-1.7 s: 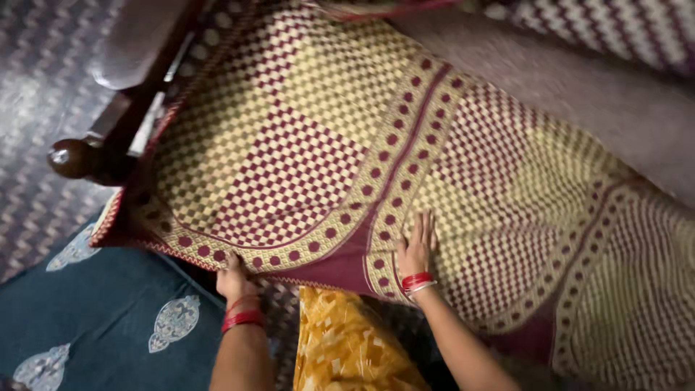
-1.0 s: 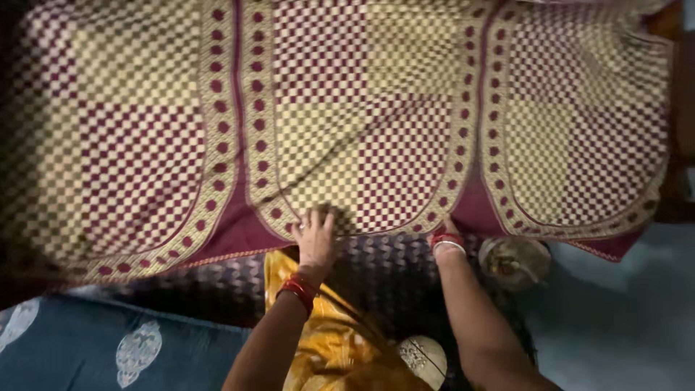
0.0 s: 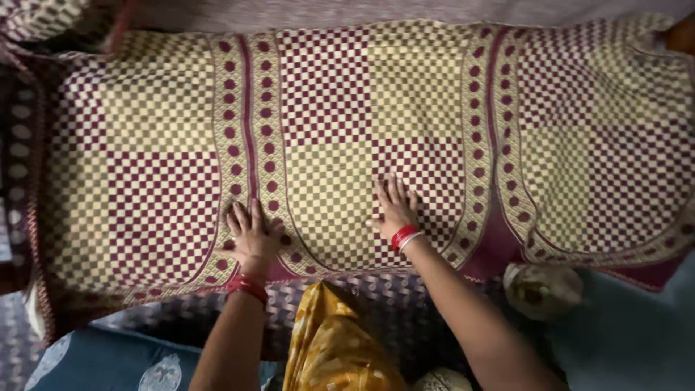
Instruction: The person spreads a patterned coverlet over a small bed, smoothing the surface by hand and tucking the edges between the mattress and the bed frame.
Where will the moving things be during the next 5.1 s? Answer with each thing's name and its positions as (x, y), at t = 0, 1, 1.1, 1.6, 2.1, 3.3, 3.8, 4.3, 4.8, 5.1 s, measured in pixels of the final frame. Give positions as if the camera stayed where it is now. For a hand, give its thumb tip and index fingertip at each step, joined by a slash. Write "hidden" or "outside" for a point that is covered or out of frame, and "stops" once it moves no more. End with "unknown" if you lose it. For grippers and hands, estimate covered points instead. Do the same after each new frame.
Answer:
maroon and cream checkered coverlet: (371, 143) (348, 170) (335, 172) (251, 203) (205, 213) (262, 195) (305, 173) (342, 180) (331, 172) (338, 176)
left hand: (285, 224)/(257, 199) (151, 288)/(128, 276) (149, 284)/(119, 279) (103, 260)/(68, 274) (98, 291)/(59, 282) (144, 264)/(94, 288) (165, 240)/(101, 258) (177, 229)/(138, 226) (262, 212)/(238, 195) (332, 204)/(314, 183)
right hand: (366, 222)/(376, 179) (223, 207)/(200, 201) (204, 200)/(179, 195) (145, 152)/(156, 133) (131, 162)/(83, 136) (179, 164)/(199, 137) (197, 152)/(202, 129) (284, 193)/(289, 169) (340, 232)/(359, 207) (414, 248)/(437, 229)

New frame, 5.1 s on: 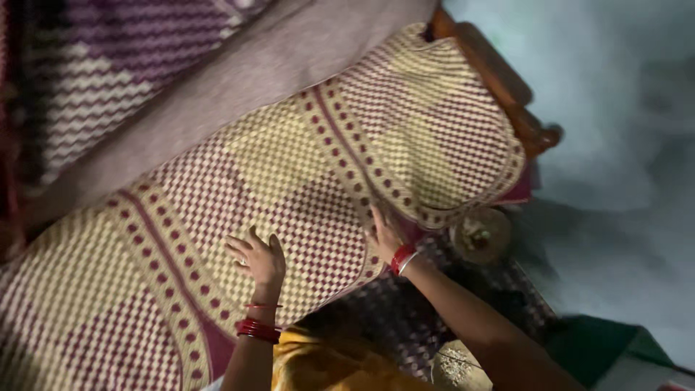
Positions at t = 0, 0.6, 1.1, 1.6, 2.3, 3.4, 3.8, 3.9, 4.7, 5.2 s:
maroon and cream checkered coverlet: (266, 212) (286, 206) (351, 138) (368, 141) (385, 120) (404, 119) (373, 116) (371, 116) (354, 113) (369, 123)
left hand: (274, 237)/(249, 229) (367, 164)/(367, 148) (417, 79)/(409, 64) (407, 30)/(397, 41) (419, 34)/(422, 46) (419, 60)/(419, 43) (476, 127)/(476, 105) (475, 128)/(466, 114) (465, 114)/(456, 108) (406, 6)/outside
right hand: (366, 231)/(374, 203) (451, 188)/(472, 171) (492, 156)/(514, 153) (485, 159)/(486, 162) (522, 155)/(527, 153) (507, 144)/(529, 147) (483, 168)/(480, 155) (485, 166)/(483, 153) (474, 143)/(484, 126) (484, 140)/(490, 130)

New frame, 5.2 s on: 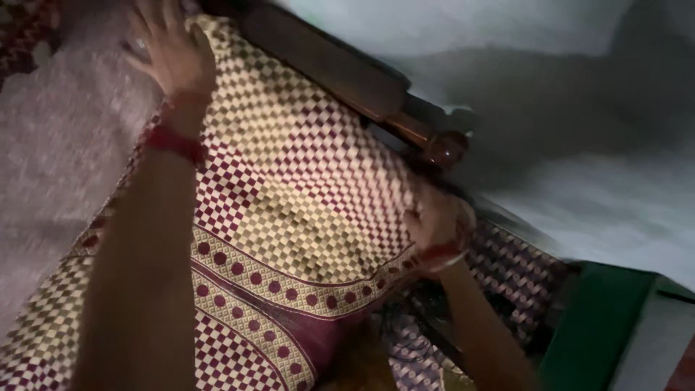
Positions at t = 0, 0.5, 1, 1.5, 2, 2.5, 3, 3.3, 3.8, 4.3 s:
maroon and cream checkered coverlet: (217, 261) (130, 369) (175, 366) outside outside outside outside outside outside outside
maroon and cream checkered coverlet: (22, 30) (22, 30) (22, 30) (22, 30) (22, 30) (22, 30) (22, 30) (22, 30) (22, 30) outside
left hand: (197, 30)/(171, 4) (261, 315)/(224, 311) (246, 364)/(217, 346) outside outside outside outside outside outside outside
right hand: (406, 208)/(412, 183) (313, 284)/(301, 257) (311, 251)/(309, 210) outside outside/(155, 363) outside outside outside outside outside

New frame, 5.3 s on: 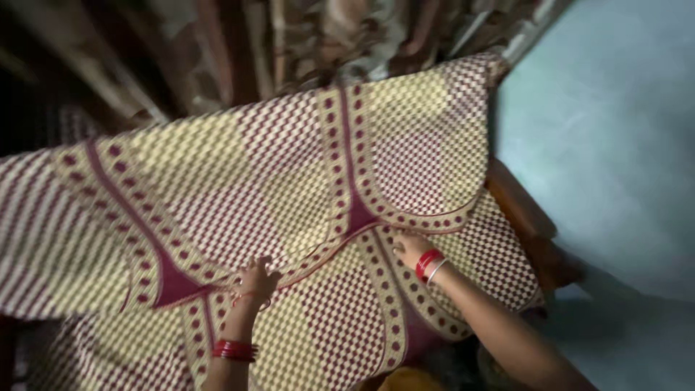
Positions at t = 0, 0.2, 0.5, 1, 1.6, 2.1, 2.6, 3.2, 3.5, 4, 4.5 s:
maroon and cream checkered coverlet: (255, 190) (245, 179) (253, 150) (289, 110) (298, 103) (286, 107) (254, 138) (269, 181) (264, 196) (246, 219) (246, 219)
left hand: (277, 272)/(269, 258) (313, 203)/(312, 189) (367, 104)/(372, 95) (401, 61)/(397, 36) (409, 69)/(412, 41) (418, 74)/(421, 45) (397, 92)/(398, 58) (255, 250)/(226, 234) (200, 337)/(165, 331) outside outside
right hand: (395, 250)/(395, 241) (440, 207)/(438, 209) (499, 119)/(495, 121) (532, 54)/(527, 62) (536, 44)/(575, 34) (512, 36)/(517, 37) (455, 42)/(455, 51) (398, 212)/(398, 204) (328, 259)/(324, 243) (235, 318)/(216, 297) (200, 343)/(193, 329)

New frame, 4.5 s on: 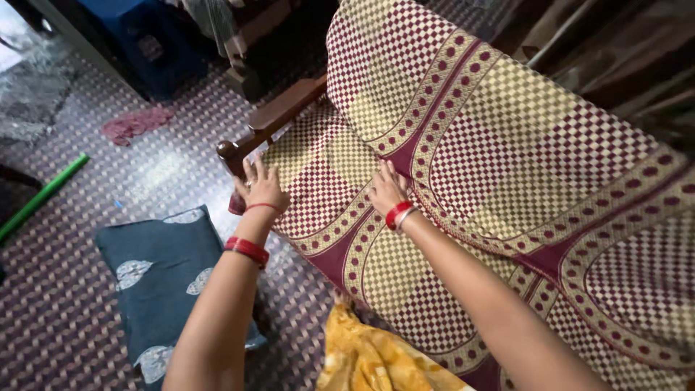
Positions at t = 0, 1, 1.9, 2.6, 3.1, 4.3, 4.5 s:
maroon and cream checkered coverlet: (516, 157) (476, 165) (464, 159) (448, 163) (438, 141) stops
left hand: (285, 199)/(274, 170) (326, 155)/(319, 132) (316, 150)/(303, 128) (304, 170)/(307, 141) stops
right hand: (369, 193)/(373, 181) (355, 73)/(366, 55) (394, 35)/(392, 37) (338, 158)/(339, 155) (343, 137)/(343, 141) (337, 123)/(338, 119) (360, 58)/(369, 44)

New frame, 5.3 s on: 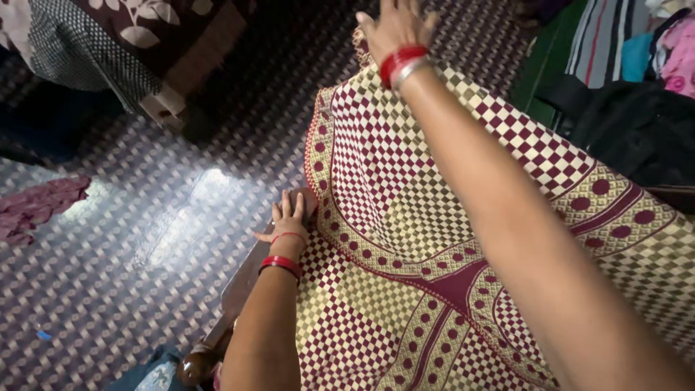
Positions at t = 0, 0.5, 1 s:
maroon and cream checkered coverlet: (565, 234) (601, 250) (651, 282)
left hand: (303, 237)/(303, 194) (279, 239)/(273, 213) (283, 263)/(281, 230)
right hand: (361, 18)/outside (426, 113)/(469, 67) (457, 258)/(470, 232)

